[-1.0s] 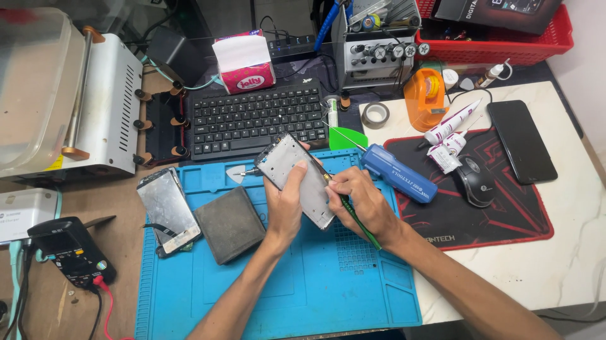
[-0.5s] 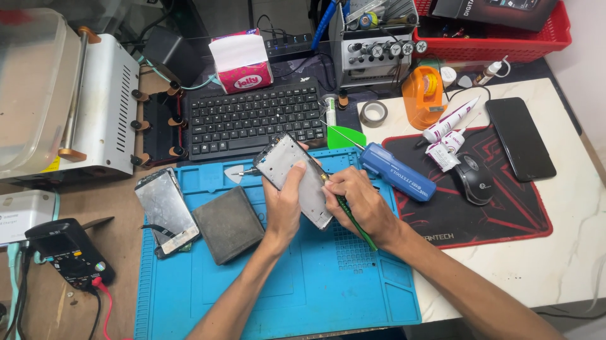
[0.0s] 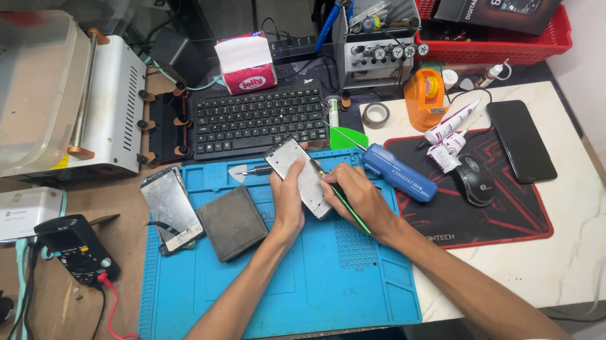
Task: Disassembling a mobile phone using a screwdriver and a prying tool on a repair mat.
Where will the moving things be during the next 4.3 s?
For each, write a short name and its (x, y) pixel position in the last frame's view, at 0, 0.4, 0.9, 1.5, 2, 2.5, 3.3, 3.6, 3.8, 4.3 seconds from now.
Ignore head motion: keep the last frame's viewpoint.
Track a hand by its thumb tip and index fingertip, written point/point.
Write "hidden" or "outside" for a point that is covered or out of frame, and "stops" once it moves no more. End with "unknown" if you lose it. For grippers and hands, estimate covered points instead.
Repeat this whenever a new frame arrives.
left hand: (309, 150)/(302, 152) (299, 152)/(299, 153) (305, 153)/(295, 157) (305, 155)/(297, 158) (303, 156)/(297, 157) (302, 156)/(298, 155) (305, 160)/(307, 156) (304, 157)/(303, 155) (303, 158)/(304, 156) (304, 162)/(308, 158)

